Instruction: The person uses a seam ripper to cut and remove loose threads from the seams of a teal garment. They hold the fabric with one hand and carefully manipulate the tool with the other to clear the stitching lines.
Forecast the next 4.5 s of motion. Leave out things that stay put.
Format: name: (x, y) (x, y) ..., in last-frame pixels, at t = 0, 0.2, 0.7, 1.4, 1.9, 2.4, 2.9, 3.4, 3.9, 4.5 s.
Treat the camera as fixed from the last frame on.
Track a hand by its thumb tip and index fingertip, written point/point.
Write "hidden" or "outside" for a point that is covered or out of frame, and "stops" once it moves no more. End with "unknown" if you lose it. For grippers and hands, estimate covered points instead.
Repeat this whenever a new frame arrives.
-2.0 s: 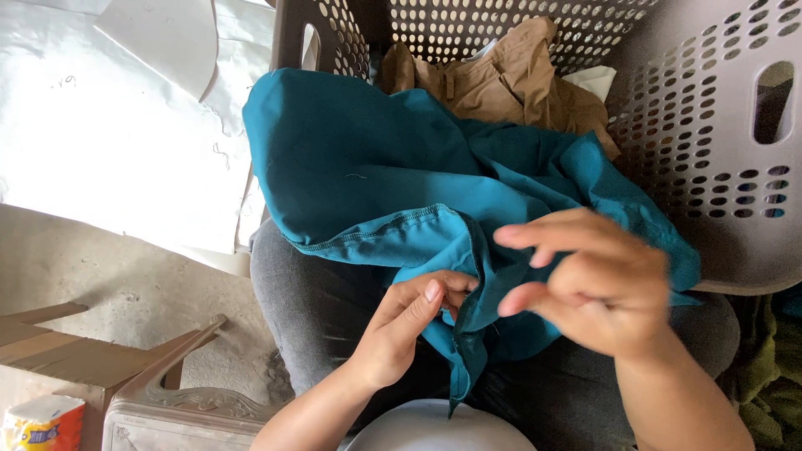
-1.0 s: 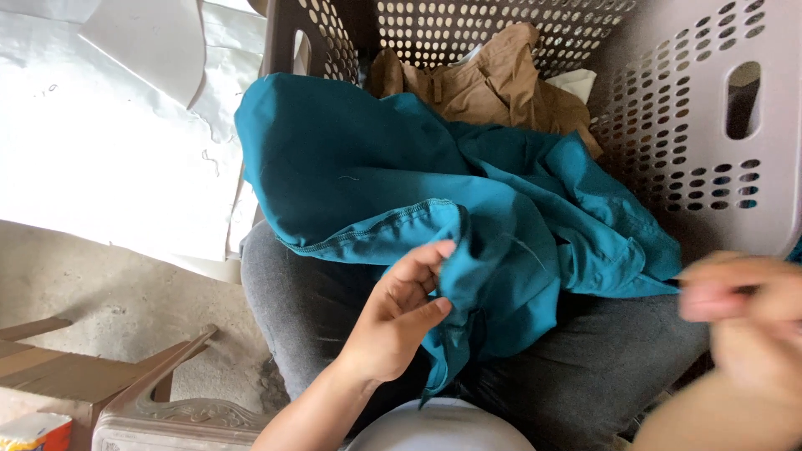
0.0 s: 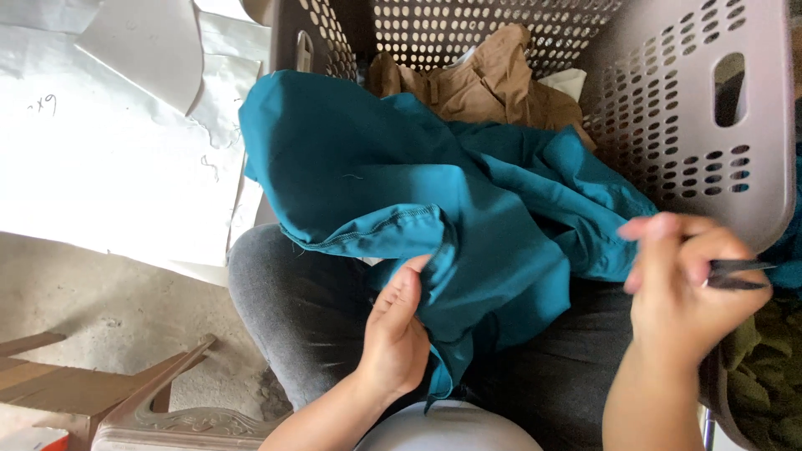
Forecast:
teal garment: (445, 200) (441, 205) (439, 213) (443, 220) (527, 226) (539, 214) (583, 191) (554, 207) (525, 213) (451, 189)
small black metal thread snips: (733, 273) (572, 256) (614, 293) (706, 292) (728, 221) (748, 155) outside outside (722, 166) (579, 301)
left hand: (407, 275)/(443, 263) (375, 283)/(458, 275) (417, 325)/(421, 319) (474, 305)/(456, 306) (531, 327)/(547, 312) (514, 218)/(475, 222) (442, 189)/(405, 194) (324, 166)/(319, 170) (301, 168)/(291, 160) (103, 131)/(137, 104)
right hand: (633, 229)/(633, 282) (491, 261)/(520, 275) (539, 257)/(596, 295) (611, 242)/(661, 296) outside (657, 121)/(728, 166) outside (713, 119)/outside (617, 143)/(701, 181) (535, 220)/(563, 253)

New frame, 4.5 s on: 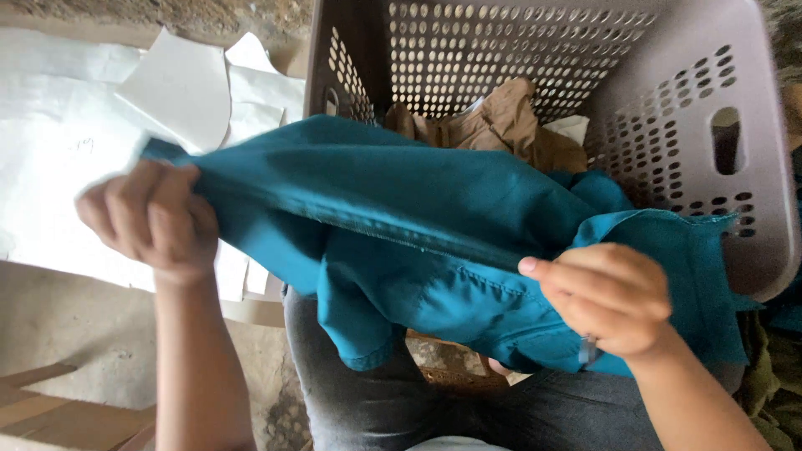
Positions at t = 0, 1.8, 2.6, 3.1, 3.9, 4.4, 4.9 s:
teal garment: (464, 244) (456, 236) (450, 244) (441, 237) (454, 245) (450, 245) (441, 240)
small black metal thread snips: (586, 350) hidden (665, 349) (673, 333) (548, 341) (554, 329) (729, 310)
left hand: (165, 197)/(192, 171) (461, 260)/(503, 256) (461, 270)/(498, 275) (460, 289)/(494, 278) (484, 283)/(500, 284) (486, 286)/(490, 292) (465, 273)/(500, 274)
right hand: (542, 271)/(569, 302) (549, 329)/(552, 334) (595, 263)/(626, 318) (572, 298)/(638, 323) (504, 271)/(531, 303) (525, 274)/(541, 302) (651, 290)/(682, 311)

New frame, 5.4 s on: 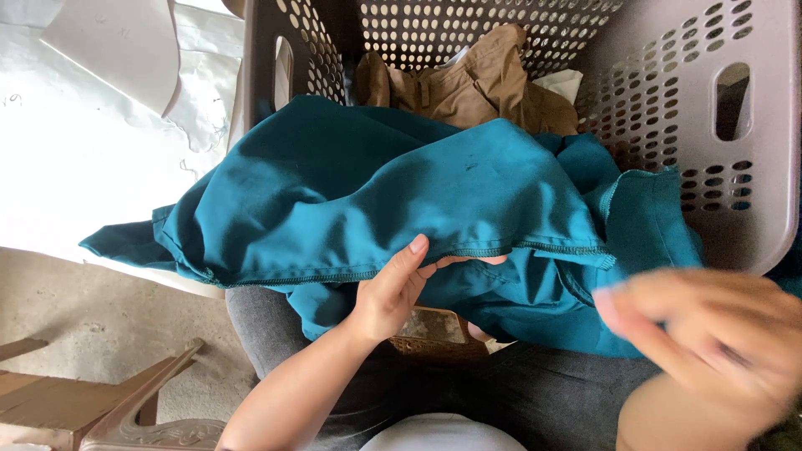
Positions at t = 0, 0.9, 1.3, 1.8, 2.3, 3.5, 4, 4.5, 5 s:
teal garment: (426, 223) (418, 220) (419, 220) (418, 221) (419, 223) (428, 232) (457, 236) (471, 225) (476, 227)
small black metal thread snips: (733, 357) (715, 294) (660, 290) (689, 317) (706, 290) (633, 342) (601, 344) (707, 309) (618, 382)
left hand: (419, 242)/(451, 219) (406, 236)/(448, 209) (405, 242)/(419, 205) (402, 238)/(427, 204) (399, 235)/(458, 222) (421, 264)/(427, 246) (445, 259)/(468, 294) (397, 281)/(389, 251) (425, 284)/(468, 288)
right hand: (626, 300)/(677, 331) (621, 241)/(678, 294) (623, 229)/(658, 288) (597, 255)/(666, 303) (622, 239)/(682, 297) (581, 245)/(599, 296) (580, 257)/(589, 306) (689, 217)/(688, 273) (542, 285)/(594, 316)

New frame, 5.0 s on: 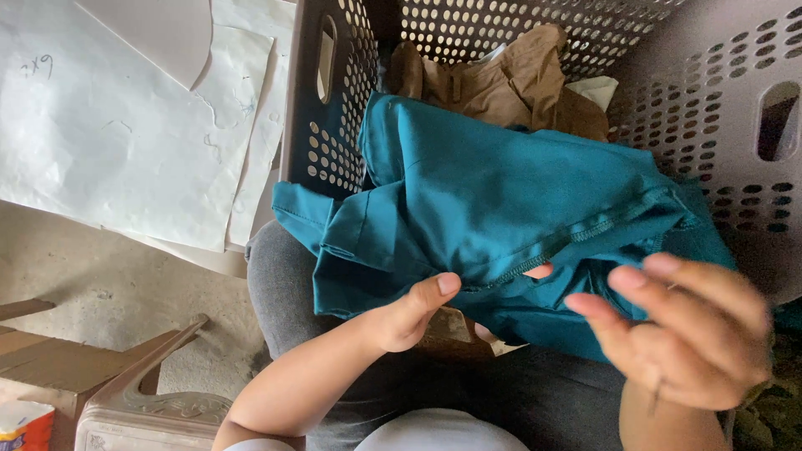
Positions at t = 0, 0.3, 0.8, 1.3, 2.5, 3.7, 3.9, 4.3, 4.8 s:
teal garment: (508, 225) (516, 229) (517, 228) (514, 226) (528, 225) (522, 223) (527, 221) (520, 226) (521, 224)
small black metal thread snips: (655, 393) (570, 399) (607, 403) (560, 391) (625, 361) (580, 378) (594, 363) (593, 353) (581, 276)
left hand: (451, 278)/(493, 286) (477, 290)/(514, 316) (482, 292)/(510, 290) (499, 309)/(529, 332) (502, 347)/(542, 324) (520, 303)/(521, 265) (504, 294)/(518, 290) (495, 272)/(495, 265) (494, 285)/(491, 263)
right hand: (581, 289)/(633, 325) (545, 319)/(541, 334) (572, 306)/(566, 335) (549, 318)/(542, 327) (611, 269)/(602, 319) (566, 294)/(551, 307) (550, 287)/(558, 311) (539, 301)/(580, 329) (582, 281)/(568, 260)

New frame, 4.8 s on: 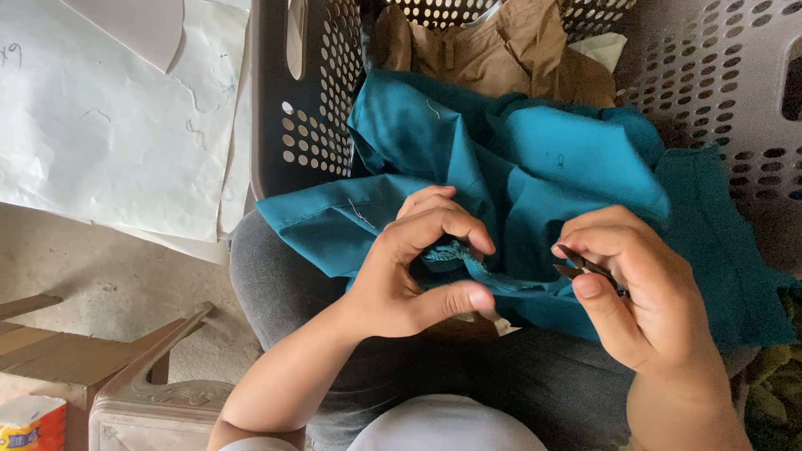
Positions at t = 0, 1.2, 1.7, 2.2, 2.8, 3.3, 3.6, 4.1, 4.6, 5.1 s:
small black metal thread snips: (586, 268) (507, 278) stops
right hand: (587, 275)/(571, 249) (526, 279)/(510, 266) (523, 278)/(507, 265) (521, 279)/(504, 266) (518, 280)/(506, 270) (517, 281)/(505, 272) (519, 278)/(509, 274) stops

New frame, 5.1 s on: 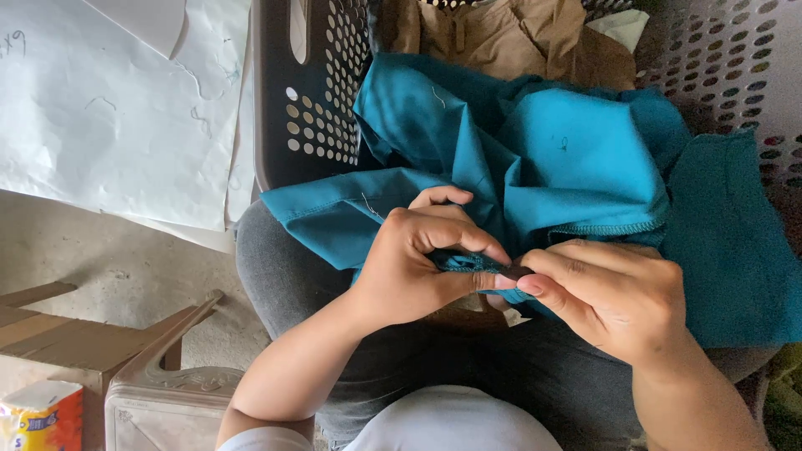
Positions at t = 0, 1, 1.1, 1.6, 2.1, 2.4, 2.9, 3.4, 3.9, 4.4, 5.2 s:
teal garment: (523, 199) (521, 199) (521, 199) (524, 200) (535, 207) (596, 228) (584, 182) (579, 157) (578, 163) (579, 172) (577, 177)
small black metal thread snips: (516, 272) (520, 270) (519, 273) (526, 273) (561, 282) (664, 267) (668, 143) (646, 148) (616, 150) (609, 154) (608, 156)
left hand: (511, 288)/(503, 267) (509, 288)/(503, 266) (508, 286)/(504, 265) (512, 289)/(506, 268) (525, 289)/(515, 237) (592, 258)/(590, 236) (612, 129)/(614, 97) (590, 137)/(594, 108) (592, 151)/(593, 122) (591, 155)/(594, 131) (588, 153)/(593, 135)
right hand: (532, 275)/(529, 265) (528, 278)/(526, 255) (526, 278)/(526, 255) (534, 279)/(532, 259) (522, 273)/(531, 262) (595, 245)/(601, 241) (609, 141)/(609, 132) (631, 151)/(620, 110) (617, 157)/(603, 135) (617, 164)/(604, 143) (622, 159)/(600, 143)

